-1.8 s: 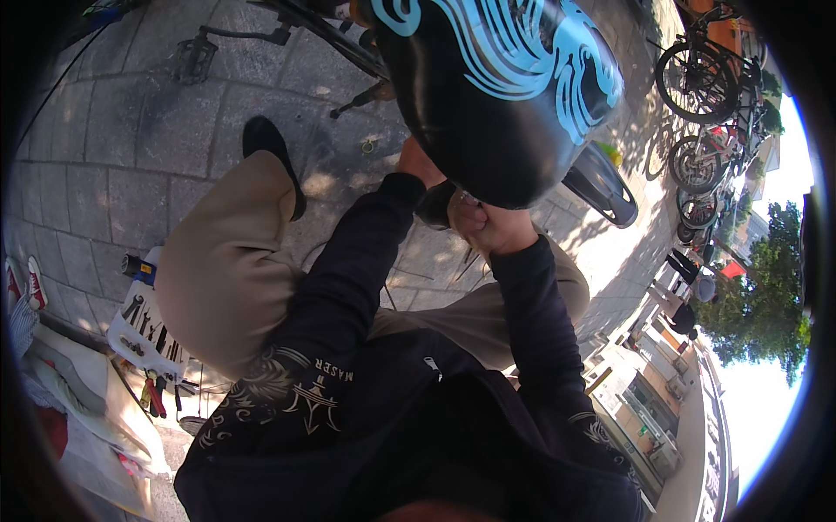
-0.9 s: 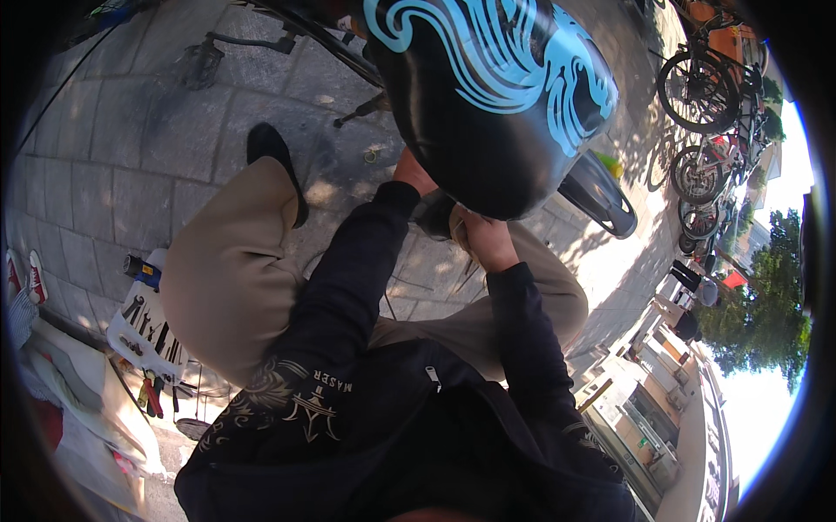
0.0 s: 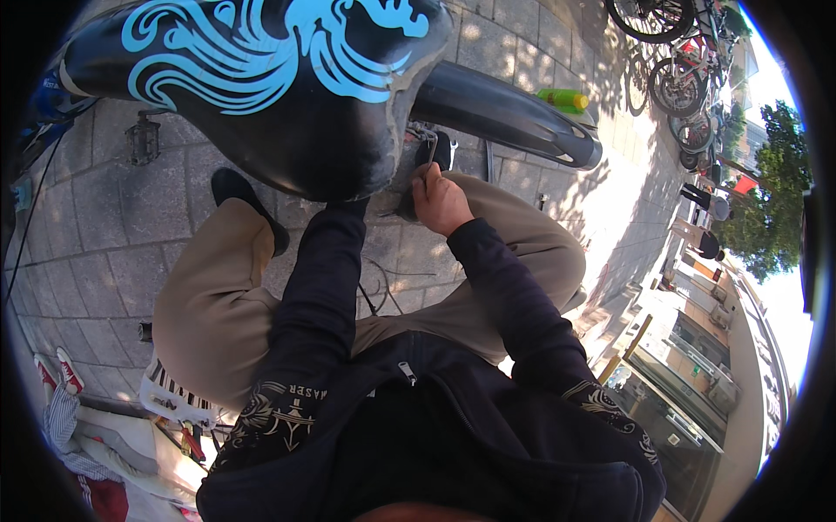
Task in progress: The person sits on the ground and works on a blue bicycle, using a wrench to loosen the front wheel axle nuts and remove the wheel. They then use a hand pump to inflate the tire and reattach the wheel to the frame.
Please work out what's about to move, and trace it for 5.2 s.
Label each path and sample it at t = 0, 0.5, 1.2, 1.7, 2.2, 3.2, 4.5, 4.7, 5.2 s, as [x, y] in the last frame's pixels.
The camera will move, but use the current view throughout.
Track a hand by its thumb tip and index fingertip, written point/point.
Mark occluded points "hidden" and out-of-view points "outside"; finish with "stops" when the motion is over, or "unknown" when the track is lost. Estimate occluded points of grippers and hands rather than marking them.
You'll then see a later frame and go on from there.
black and blue bicycle with basket: [222, 68] [222, 68] [222, 68] [82, 138] [66, 195] [72, 179] [63, 113] [114, 39] [157, 30]
silver L-shaped hex key: [431, 151] [428, 144] [449, 148] [502, 115] [442, 167] [413, 189] hidden hidden hidden
left hand: [411, 135]/[373, 105] [408, 134]/[369, 102] [379, 154]/[345, 137] outside [248, 2]/[193, 0] [297, 7]/outside unknown
right hand: [416, 182]/[425, 176] [423, 164]/[428, 161] [430, 154]/[433, 161] [495, 114]/[478, 117] [429, 168]/[408, 167] [404, 197]/[392, 205] outside outside unknown

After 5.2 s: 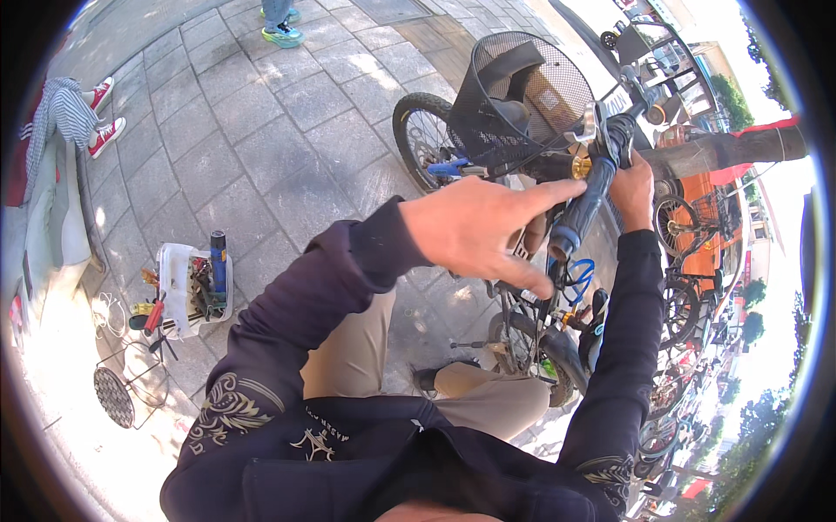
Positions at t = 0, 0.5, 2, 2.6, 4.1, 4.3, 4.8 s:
black and blue bicycle with basket: [546, 235] [556, 241] [534, 249] [491, 224] [548, 224] [554, 238] [584, 254]
silver L-shaped hex key: hidden hidden hidden [585, 321] [667, 214] [620, 202] [655, 225]
left hand: [549, 291]/[572, 197] [455, 107]/[455, 121] [422, 104]/[424, 120] [431, 178]/[334, 99] [600, 164]/[565, 118] [607, 193]/[560, 134] [642, 226]/[635, 190]
right hand: [600, 152]/[615, 151] [631, 195]/[635, 183] [595, 159]/[608, 156] [584, 319]/[567, 326] [666, 218]/[664, 224] [621, 211]/[622, 213] [657, 225]/[648, 231]

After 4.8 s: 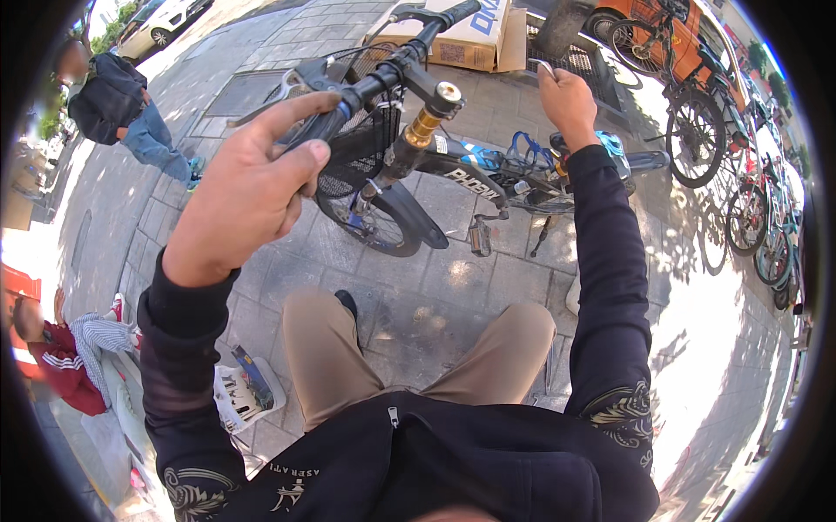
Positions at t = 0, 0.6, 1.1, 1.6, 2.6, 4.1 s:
black and blue bicycle with basket: [473, 172] [575, 203] [598, 213] stops
silver L-shaped hex key: [546, 69] [546, 261] hidden hidden [412, 301] hidden
left hand: [325, 148]/[334, 109] [578, 187]/[590, 215] [699, 303]/[691, 269] [456, 379]/[439, 348] [200, 446]/[197, 446] [247, 418]/[245, 417]
right hand: [544, 68]/[549, 82] [544, 272]/[533, 276] [537, 292]/[536, 287] [469, 356]/[461, 334] [416, 293]/[431, 291] [413, 298]/[424, 299]

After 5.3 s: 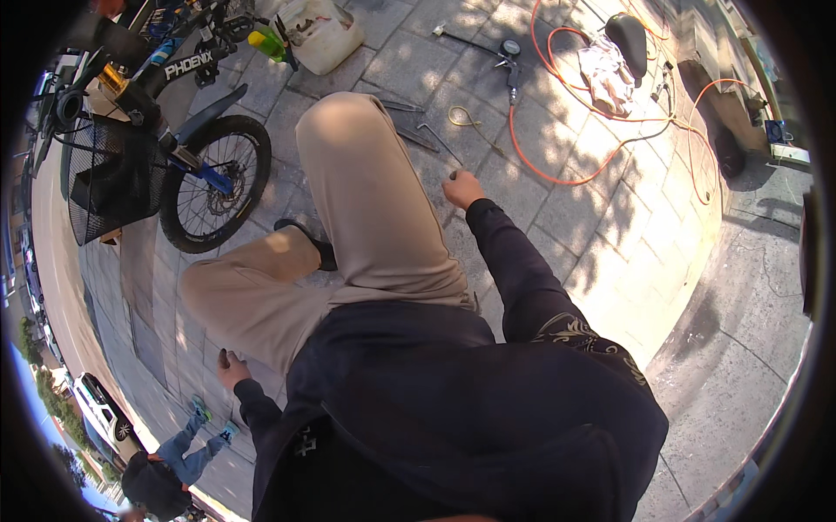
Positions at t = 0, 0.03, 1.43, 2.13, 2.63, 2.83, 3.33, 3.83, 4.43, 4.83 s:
black and blue bicycle with basket: [170, 81] [170, 81] [170, 81] [170, 81] [170, 81] [170, 81] [186, 83] [205, 92] [212, 90] [200, 89]
silver L-shaped hex key: [441, 144] [444, 142] [368, 154] hidden hidden hidden hidden hidden hidden hidden
tire inflator with gauge and hose: [508, 52] [508, 52] [409, 84] [252, 210] [223, 240] [243, 242] [235, 206] [244, 213] [246, 222] [238, 205]
left hand: [229, 349]/[225, 346] [226, 347]/[222, 344] [288, 179]/[303, 175] [215, 202]/[237, 194] [251, 247]/[256, 242] [218, 259]/[204, 258] [207, 229]/[194, 221] [217, 243]/[203, 231] [216, 243]/[205, 233] [213, 240]/[205, 223]
right hand: [447, 181]/[453, 182] [454, 170]/[460, 172] [474, 54]/[482, 64] [247, 163]/[244, 145] [201, 232]/[208, 236] [225, 237]/[232, 244] [223, 225]/[226, 215] [220, 225]/[224, 221] [218, 226]/[222, 222] [223, 227]/[227, 214]

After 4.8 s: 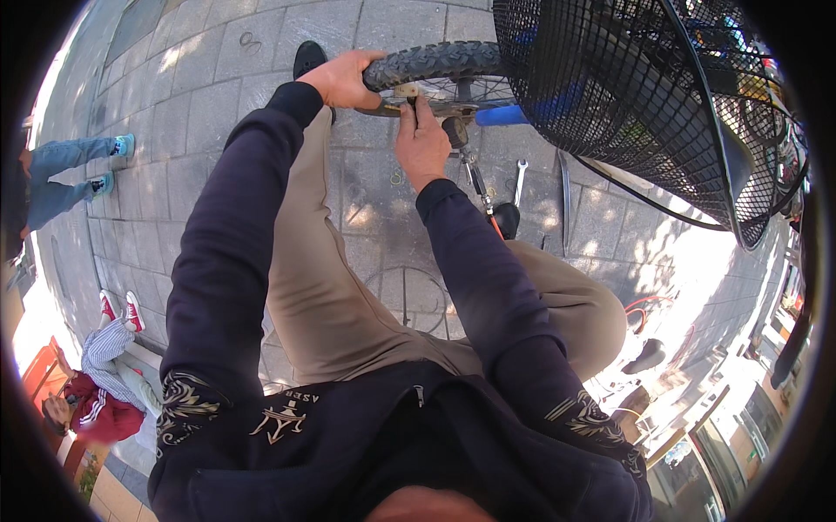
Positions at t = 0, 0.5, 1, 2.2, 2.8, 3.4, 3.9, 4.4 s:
black and blue bicycle with basket: [640, 98] [658, 89] [658, 87] [634, 64] [670, 61] [665, 74] [673, 80] [664, 72]
tire inflator with gauge and hose: [456, 134] [446, 138] [453, 143] [435, 137] [492, 150] stops
left hand: [381, 100]/[394, 68] [388, 108]/[400, 84] [385, 105]/[397, 70] [390, 106]/[397, 71] [413, 93]/[405, 55] [401, 100]/[401, 58] [395, 87]/[394, 55] [374, 105]/[368, 70]
right hand: [404, 105]/[416, 96] [401, 113]/[411, 96] [399, 119]/[440, 92] [444, 172]/[458, 176] [488, 199]/[501, 205] [498, 200]/[519, 201] stops

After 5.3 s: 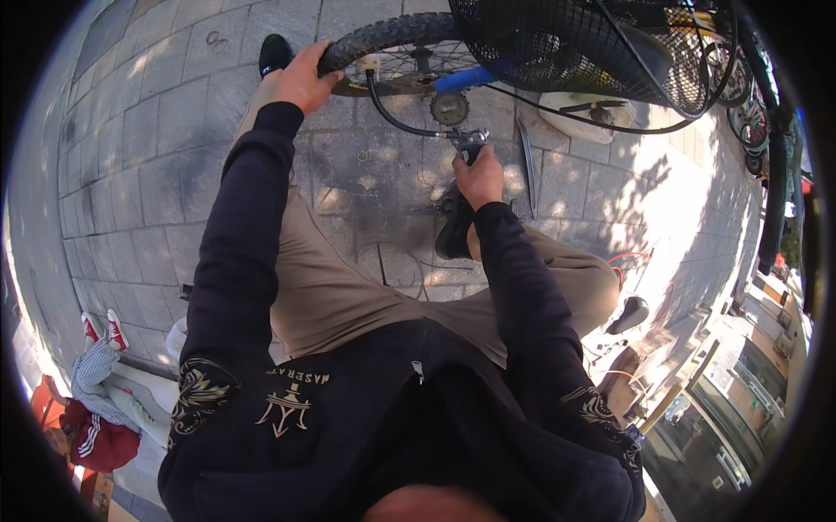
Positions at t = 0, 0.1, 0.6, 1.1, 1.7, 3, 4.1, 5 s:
black and blue bicycle with basket: [588, 46] [579, 48] [568, 32] [592, 48] [557, 41] [583, 57] [595, 55] [592, 56]
tire inflator with gauge and hose: [449, 110] [445, 106] [433, 108] [424, 125] [409, 130] [421, 115] [418, 118] [414, 123]
left hand: [340, 72]/[329, 42] [337, 69]/[322, 40] [357, 70]/[309, 49] [363, 81]/[358, 64] [356, 82]/[351, 65] [369, 90]/[374, 64] [364, 87]/[381, 63] [369, 87]/[382, 66]
right hand: [457, 159]/[477, 154] [453, 156]/[474, 151] [431, 156]/[456, 148] [382, 85]/[372, 94] [389, 80]/[377, 88] [362, 86]/[380, 85] [372, 98]/[402, 88] [391, 117]/[405, 103]

